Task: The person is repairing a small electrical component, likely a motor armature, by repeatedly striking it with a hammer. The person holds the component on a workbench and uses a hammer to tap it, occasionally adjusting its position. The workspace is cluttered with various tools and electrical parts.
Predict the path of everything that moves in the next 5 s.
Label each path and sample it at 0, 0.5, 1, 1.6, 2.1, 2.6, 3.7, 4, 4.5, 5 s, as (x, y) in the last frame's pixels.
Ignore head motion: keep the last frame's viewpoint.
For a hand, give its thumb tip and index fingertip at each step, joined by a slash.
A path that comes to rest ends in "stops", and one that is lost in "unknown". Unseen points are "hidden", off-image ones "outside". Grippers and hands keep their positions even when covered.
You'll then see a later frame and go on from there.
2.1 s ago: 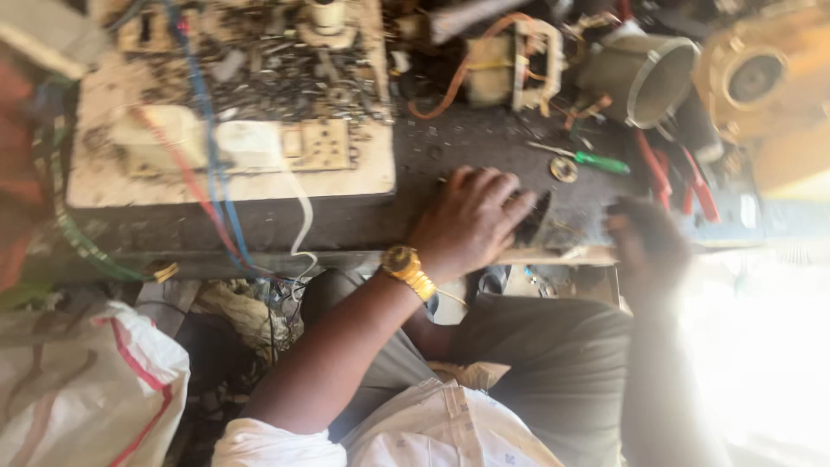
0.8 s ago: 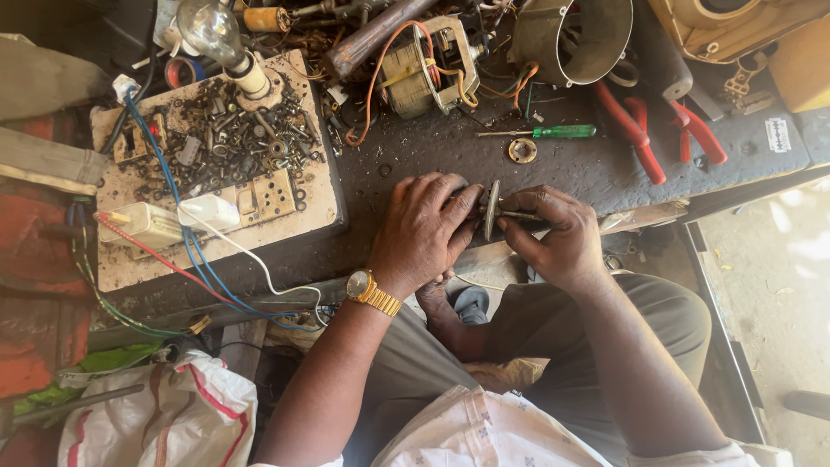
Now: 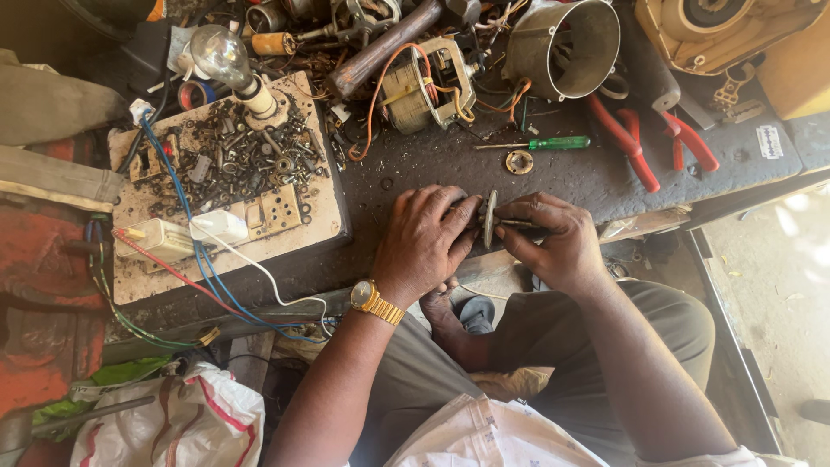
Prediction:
right hand: (499, 235)/(500, 213) (502, 232)/(502, 212) (502, 236)/(506, 214) (696, 137)/(700, 138) (690, 115)/(708, 120) (688, 120)/(716, 145) (512, 210)/(524, 215) (559, 197)/(554, 196) (513, 234)/(512, 218) (512, 236)/(516, 226)

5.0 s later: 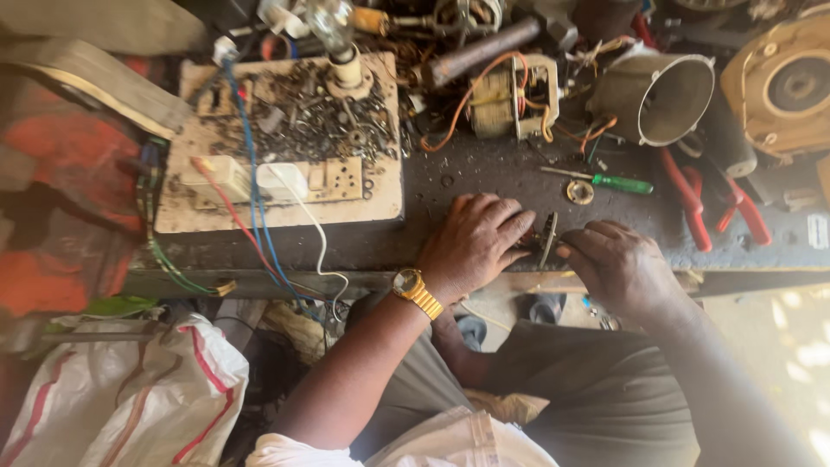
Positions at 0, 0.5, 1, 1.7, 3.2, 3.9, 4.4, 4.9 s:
right hand: (564, 254)/(569, 245) (574, 233)/(580, 233) (576, 241)/(576, 223) (617, 256)/(623, 236) (571, 259)/(577, 247) (577, 232)/(574, 251) (741, 249)/(742, 242) (732, 184)/(747, 174)

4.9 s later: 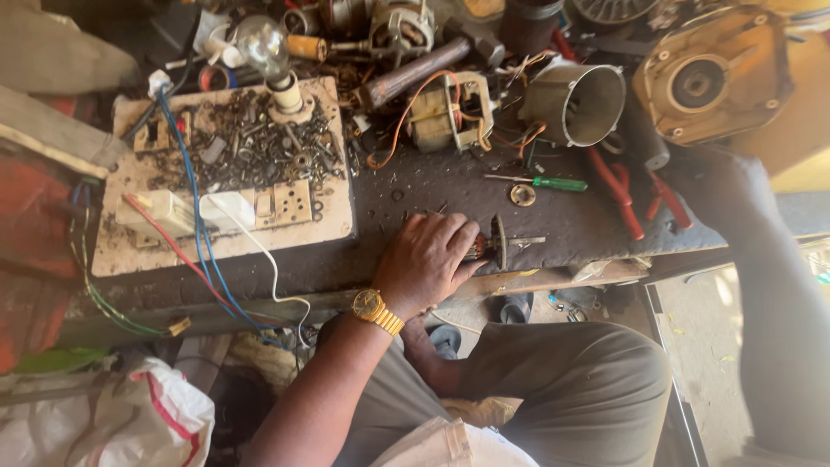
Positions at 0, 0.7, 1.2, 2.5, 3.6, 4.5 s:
motor armature with shaft and fan disc: (486, 244) (485, 244) (485, 252) (482, 262) (446, 337) (444, 337)
flat gray metal file: hidden hidden (593, 242) (555, 368) (497, 297) (476, 294)
left hand: (482, 265)/(474, 227) (480, 265)/(472, 226) (468, 267)/(472, 235) (482, 283)/(471, 243) (438, 322)/(457, 341) (438, 320)/(456, 343)
right hand: (661, 172)/(673, 162) (640, 301)/(650, 283) (528, 252)/(565, 244) (552, 385)/(568, 352) (513, 316)/(517, 293) (500, 322)/(490, 294)

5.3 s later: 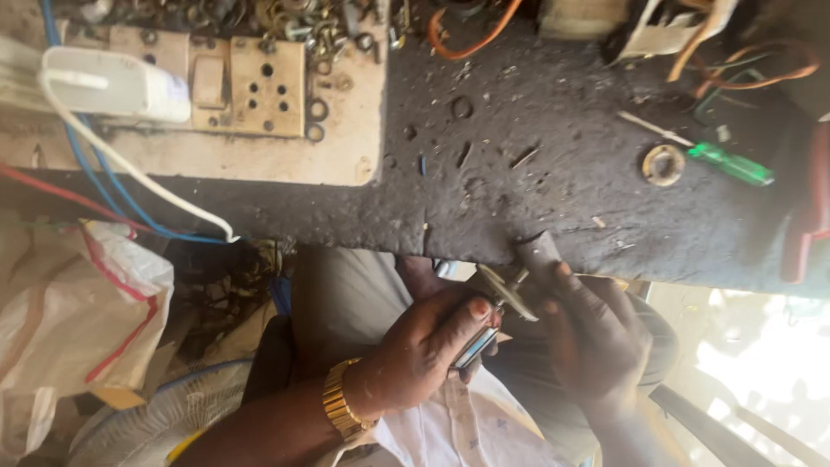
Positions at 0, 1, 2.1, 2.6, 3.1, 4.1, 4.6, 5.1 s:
flat gray metal file: (549, 270) (553, 277) (550, 256) (710, 342) (559, 291) (555, 285) (549, 258) (556, 289)
left hand: (479, 308)/(493, 330) (488, 305)/(500, 329) (485, 308)/(493, 326) (487, 313)/(492, 333) (497, 333)/(497, 312) (494, 316)/(497, 328) (490, 318)/(500, 323) (495, 324)/(514, 318)
right hand: (556, 310)/(570, 279) (556, 306)/(565, 278) (557, 298)/(568, 268) (651, 350)/(669, 326) (574, 322)/(584, 295) (560, 308)/(568, 275) (561, 310)/(570, 272) (559, 319)/(568, 283)

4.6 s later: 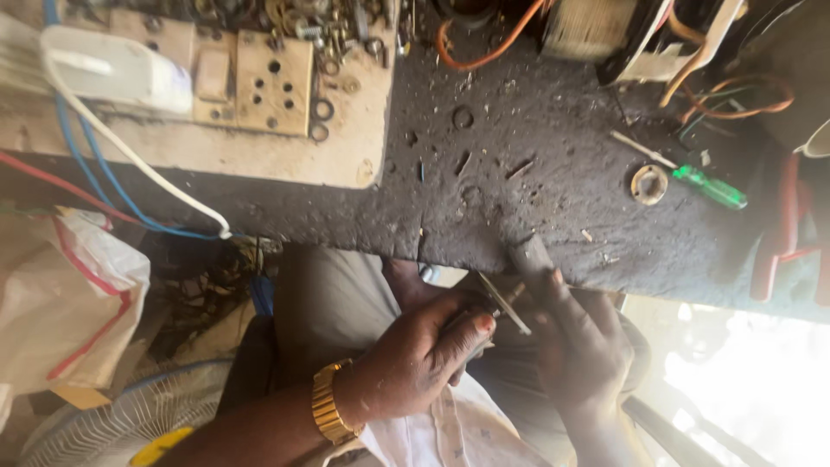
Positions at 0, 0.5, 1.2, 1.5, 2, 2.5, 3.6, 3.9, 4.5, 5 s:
motor armature with shaft and fan disc: (482, 324) (486, 331) (478, 321) (475, 319) (471, 334) (467, 336) (469, 326) (467, 324) (472, 323) (483, 319)
flat gray metal file: (538, 270) (546, 300) (534, 257) (591, 293) (696, 359) (721, 372) (540, 276) (540, 284) (540, 291) (533, 259)
left hand: (483, 327)/(491, 332) (488, 334)/(505, 327) (481, 321)/(493, 325) (476, 317)/(487, 327) (473, 311)/(483, 335) (467, 318)/(475, 337) (469, 304)/(482, 331) (472, 304)/(481, 328) (475, 311)/(491, 319) (480, 320)/(487, 323)
right hand: (548, 320)/(558, 284) (547, 329)/(558, 295) (546, 311)/(552, 275) (611, 347)/(630, 317) (657, 424)/(693, 373) (618, 380)/(652, 382) (543, 308)/(556, 273) (543, 311)/(556, 273) (541, 317)/(557, 278) (544, 309)/(557, 266)

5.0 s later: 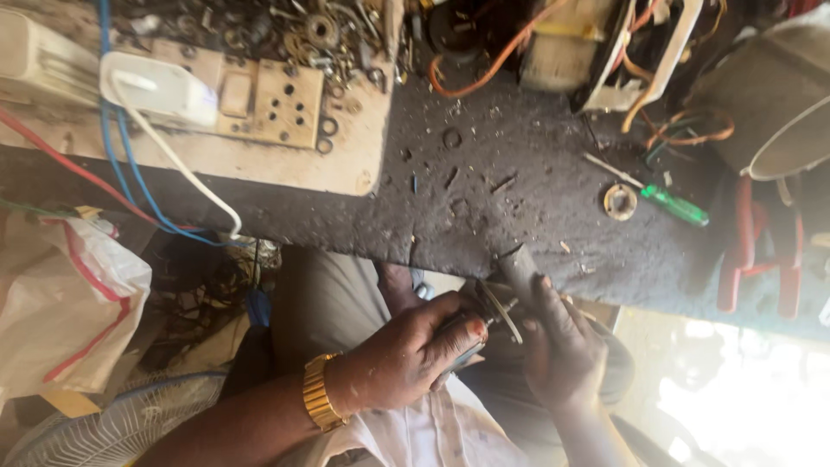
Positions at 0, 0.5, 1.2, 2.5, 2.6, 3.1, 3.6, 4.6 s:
motor armature with shaft and fan disc: (475, 333) (475, 332) (471, 325) (407, 327) (410, 317) (390, 331) (421, 310) (497, 281)
flat gray metal file: (524, 282) (538, 317) (531, 310) (668, 446) (646, 433) (545, 377) (521, 383) (588, 359)
left hand: (472, 333)/(479, 338) (480, 336)/(485, 335) (476, 333)/(481, 318) (416, 346)/(421, 329) (416, 335)/(412, 323) (397, 348)/(388, 324) (432, 352)/(391, 299) (511, 312)/(489, 251)
right hand: (534, 329)/(546, 288) (545, 336)/(553, 298) (541, 332)/(547, 293) (583, 404)/(575, 357) (569, 401)/(560, 356) (534, 412)/(560, 347) (507, 409)/(541, 359) (570, 398)/(606, 365)

